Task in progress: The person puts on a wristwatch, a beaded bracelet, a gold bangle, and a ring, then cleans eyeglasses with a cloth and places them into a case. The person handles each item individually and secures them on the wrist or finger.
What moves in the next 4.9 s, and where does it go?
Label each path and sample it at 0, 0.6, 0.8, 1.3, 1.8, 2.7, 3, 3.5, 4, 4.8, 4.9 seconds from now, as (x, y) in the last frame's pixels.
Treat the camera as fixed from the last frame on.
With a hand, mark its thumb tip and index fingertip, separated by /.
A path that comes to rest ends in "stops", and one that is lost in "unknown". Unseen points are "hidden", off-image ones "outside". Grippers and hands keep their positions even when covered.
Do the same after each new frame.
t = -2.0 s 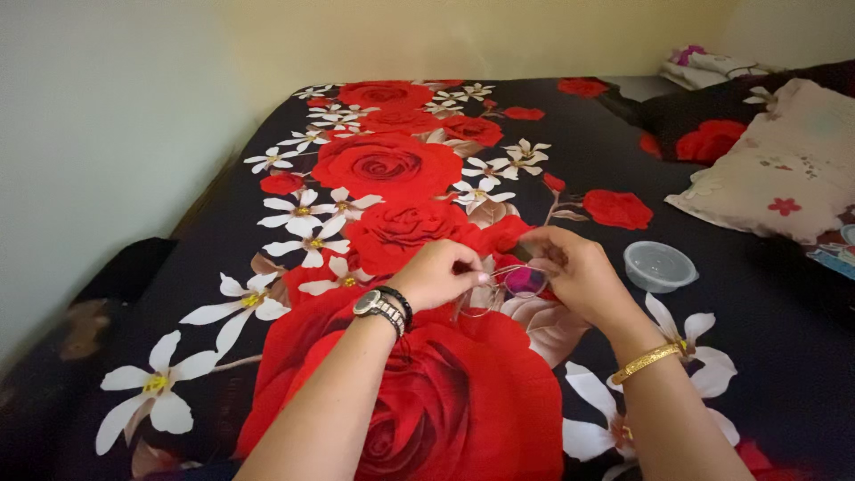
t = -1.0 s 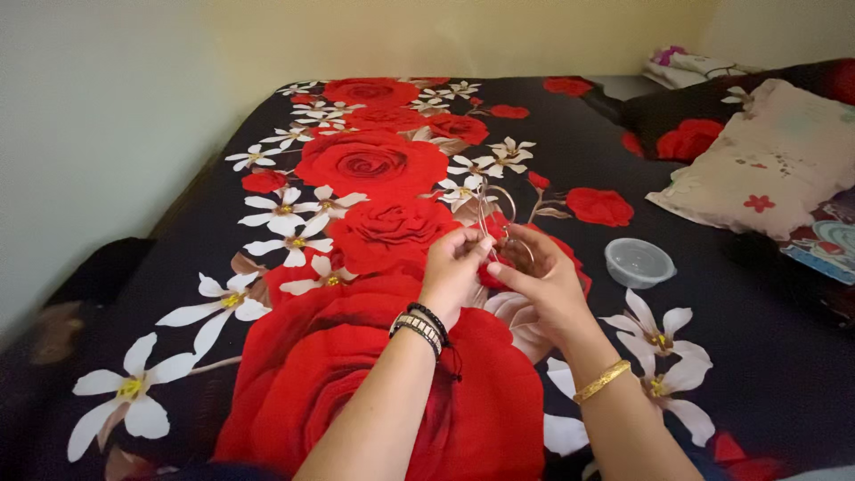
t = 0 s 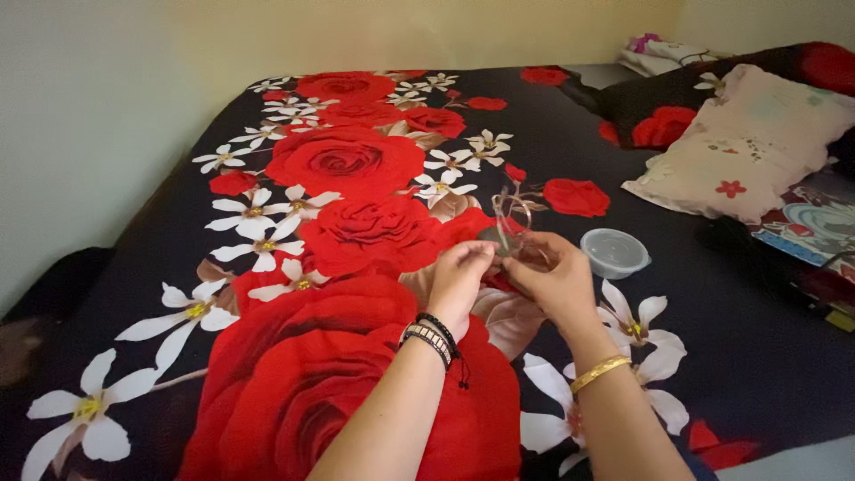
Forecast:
wire-framed eyeglasses: (514, 235) (583, 240) (581, 243) (579, 248) (600, 234) (451, 262) (450, 260) (446, 274) (444, 275) (420, 264) (420, 264)
dark hard eyeglass case: (498, 243) (531, 267) (538, 271) (552, 264) (552, 239) (373, 260) (364, 272) (366, 278) (364, 289) (356, 301) (353, 300)
left hand: (488, 249)/(498, 248) (500, 282)/(513, 249) (505, 287)/(521, 243) (521, 255)/(534, 242) (517, 261)/(532, 222) (393, 283)/(378, 243) (386, 294)/(369, 249) (388, 300)/(371, 264) (376, 313)/(369, 271) (384, 322)/(372, 282) (384, 323)/(371, 276)
right hand: (508, 263)/(517, 240) (568, 257)/(576, 242) (570, 259)/(576, 246) (570, 259)/(573, 252) (587, 249)/(594, 236) (456, 289)/(465, 271) (455, 280)/(460, 262) (444, 290)/(457, 268) (436, 284)/(439, 250) (405, 316)/(395, 283) (407, 309)/(398, 279)

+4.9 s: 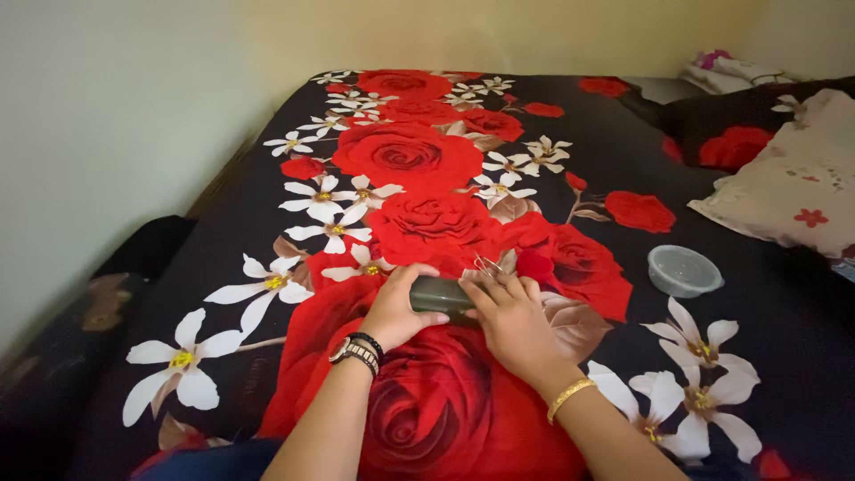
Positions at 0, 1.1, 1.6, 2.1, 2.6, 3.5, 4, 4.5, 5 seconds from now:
dark hard eyeglass case: (448, 295) (445, 283) (439, 279) (439, 275) (433, 274) (392, 250) stops
pale green cleaning cloth: hidden (444, 294) (444, 294) (441, 283) (430, 274) (463, 303) (447, 292) (447, 274) (466, 260)
left hand: (444, 321)/(434, 275) (442, 320)/(420, 256) (435, 315)/(411, 252) (426, 308)/(405, 253) (417, 305)/(395, 252) (443, 272)/(446, 238) (421, 257)/(430, 263) (402, 250)/(406, 244) (397, 252)/(390, 242)
right hand: (471, 310)/(465, 280) (471, 257)/(475, 251) (474, 296)/(465, 282) (474, 262)/(473, 255) (456, 264)/(456, 260) (509, 229)/(494, 233) (475, 283)/(463, 244) (501, 269)/(469, 243) (486, 256)/(471, 217)

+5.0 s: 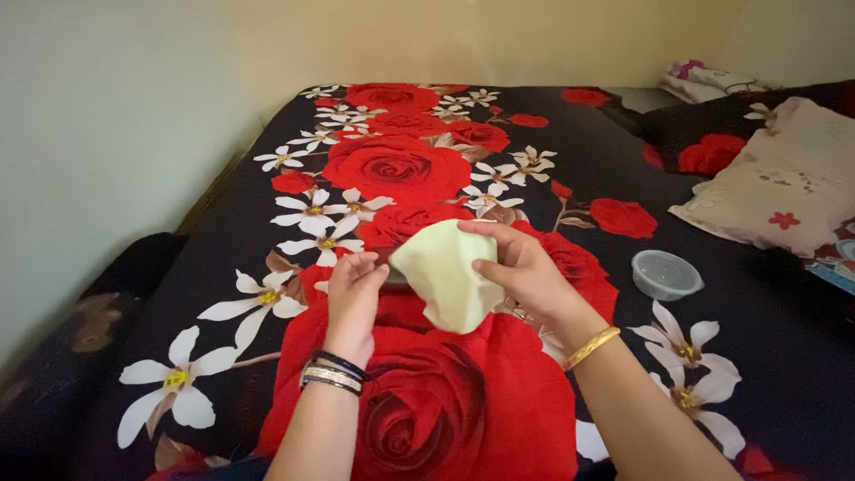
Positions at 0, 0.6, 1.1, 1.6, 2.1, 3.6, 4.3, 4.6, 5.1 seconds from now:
wire-framed eyeglasses: (496, 299) (496, 299) (496, 299) (496, 299) (483, 288) (458, 299) (475, 323) (471, 317) (454, 319)
pale green cleaning cloth: (450, 273) (434, 285) (412, 287) (413, 289) (417, 292) (444, 306) (473, 329) (477, 318) (452, 321)
left hand: (384, 264)/(377, 254) (382, 282)/(416, 285) (369, 282)/(403, 258) (366, 285)/(400, 260) (369, 288)/(403, 263) (386, 271)/(436, 263) (417, 283)/(462, 284) (439, 305)/(461, 292) (423, 290)/(449, 280)
right hand: (472, 266)/(456, 228) (398, 377)/(357, 320) (466, 330)/(459, 312) (507, 316)/(508, 311) (511, 306)/(514, 303) (522, 270)/(487, 276) (509, 279)/(489, 284) (501, 277)/(485, 275) (464, 300)/(432, 280)

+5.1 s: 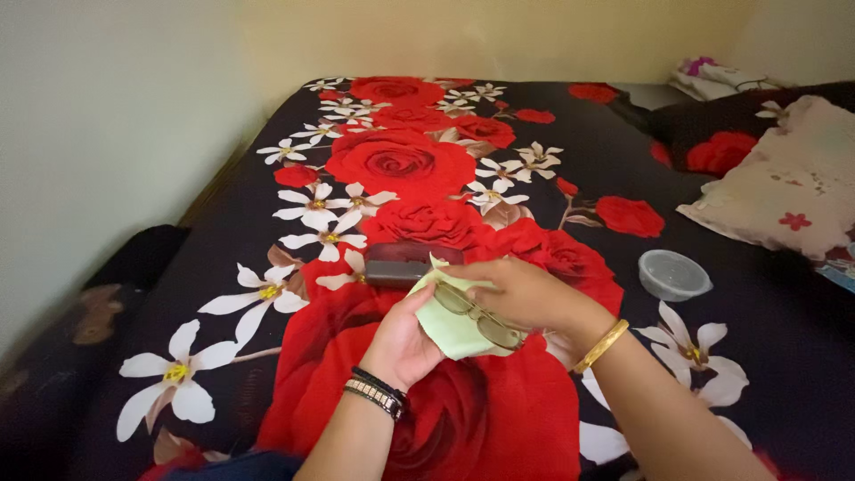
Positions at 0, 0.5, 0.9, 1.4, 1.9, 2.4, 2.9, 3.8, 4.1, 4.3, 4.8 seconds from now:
pale green cleaning cloth: (461, 317) (441, 304) (456, 305) (466, 319) (473, 312) (476, 309) (485, 311) (502, 315) (500, 323) (495, 330) (468, 317)
left hand: (429, 285)/(456, 276) (414, 268)/(449, 270) (440, 289)/(453, 273) (443, 295)/(461, 283) (453, 302)/(467, 294) (460, 305)/(461, 293) (473, 300)/(471, 279) (475, 293)/(482, 264) (482, 317)/(496, 290) (470, 314)/(475, 279) (444, 300)/(449, 296)
right hand: (471, 296)/(439, 275) (467, 340)/(442, 310) (485, 268)/(476, 254) (470, 318)/(462, 306) (482, 298)/(478, 295) (478, 307)/(480, 297) (479, 302)/(479, 300) (513, 299)/(495, 303) (512, 310)/(485, 310) (507, 324)/(479, 318) (489, 348)/(505, 307)

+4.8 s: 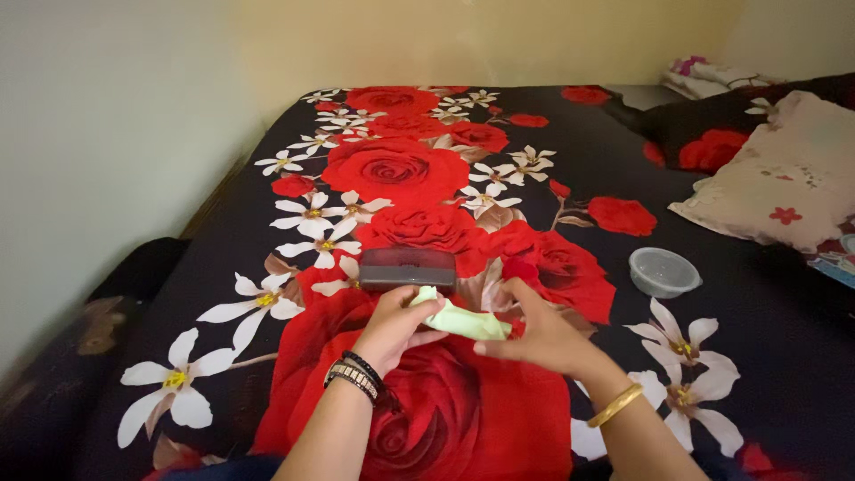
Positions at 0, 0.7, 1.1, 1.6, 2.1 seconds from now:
pale green cleaning cloth: (462, 318) (458, 311) (428, 243) (411, 248) (414, 268)
left hand: (438, 302)/(443, 298) (429, 298)/(431, 295) (406, 232)/(406, 231) (391, 242)/(384, 231) (390, 266)/(379, 261)
right hand: (482, 348)/(497, 308) (507, 309)/(502, 307) (472, 237)/(472, 232) (443, 246)/(437, 243) (449, 268)/(442, 269)

